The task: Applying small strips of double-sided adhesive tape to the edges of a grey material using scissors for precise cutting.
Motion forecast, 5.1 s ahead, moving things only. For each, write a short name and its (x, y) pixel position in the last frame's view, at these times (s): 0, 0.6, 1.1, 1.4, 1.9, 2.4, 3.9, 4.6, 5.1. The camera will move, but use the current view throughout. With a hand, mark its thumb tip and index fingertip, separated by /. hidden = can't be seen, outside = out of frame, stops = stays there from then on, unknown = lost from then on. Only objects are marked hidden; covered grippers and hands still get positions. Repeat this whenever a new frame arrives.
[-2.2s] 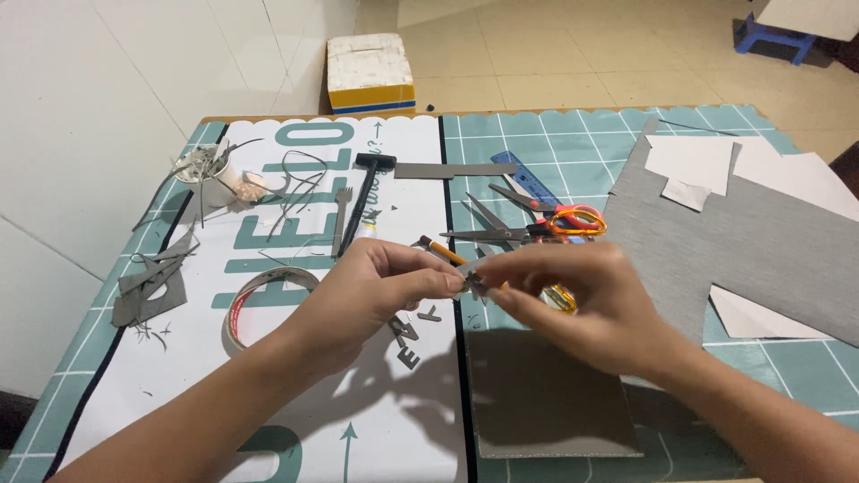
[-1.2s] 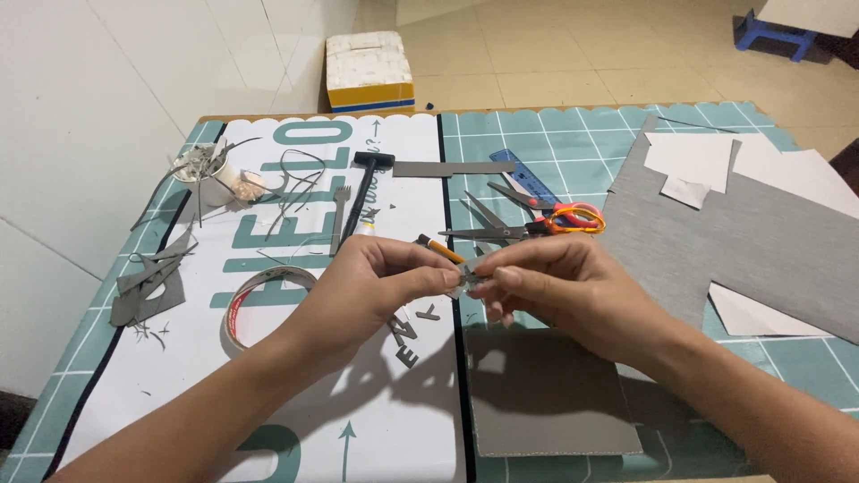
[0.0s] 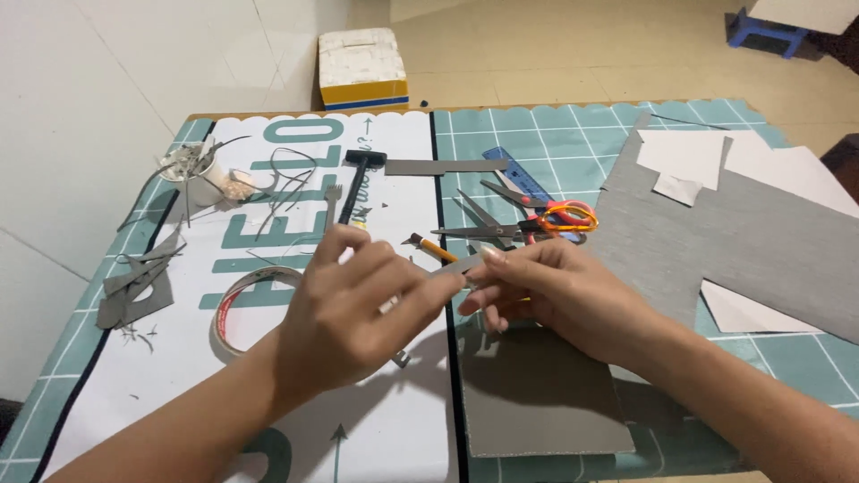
small grey letter cutout: (467, 280) (465, 290) (466, 287) (469, 272) (456, 258) (454, 265) (481, 309) (479, 302) (475, 316)
left hand: (444, 276)/(452, 276) (458, 286)/(444, 288) (459, 291)/(450, 292) (449, 291)/(468, 268) (460, 271)/(454, 244) (447, 259)/(444, 252) (476, 304)/(475, 239) (465, 289)/(458, 292) (465, 315)/(464, 319)
right hand: (488, 253)/(467, 289) (489, 267)/(464, 282) (482, 288)/(468, 285) (486, 280)/(479, 280) (515, 236)/(470, 258) (515, 244)/(452, 261) (472, 327)/(463, 315) (484, 311)/(477, 300) (480, 311)/(473, 305)

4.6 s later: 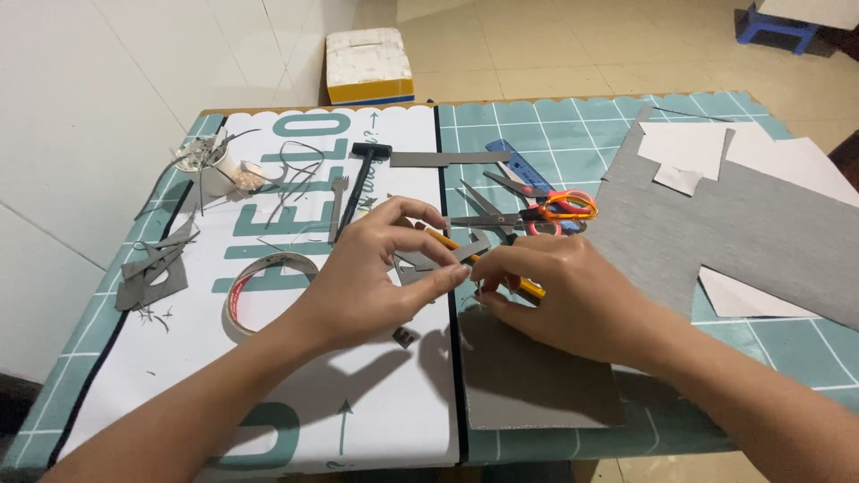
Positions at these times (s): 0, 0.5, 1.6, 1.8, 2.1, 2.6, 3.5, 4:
small grey letter cutout: (479, 286) (475, 298) (491, 285) (492, 338) (501, 268) (495, 279) (484, 298) (477, 322)
dark grey square sheet: (540, 365) (540, 365) (540, 365) (540, 365) (547, 373) (517, 323) (516, 336) (519, 338)
left hand: (465, 272)/(458, 275) (465, 298)/(464, 302) (474, 320)/(481, 272) (476, 372)/(482, 307) (488, 377)/(459, 338) (465, 294)/(448, 287) (458, 297)/(443, 303) (455, 296)/(447, 306)
right hand: (484, 295)/(478, 284) (480, 294)/(473, 288) (498, 273)/(496, 297) (498, 304)/(505, 342) (501, 246)/(519, 272) (516, 313)/(489, 238) (504, 290)/(489, 296) (489, 310)/(479, 325)

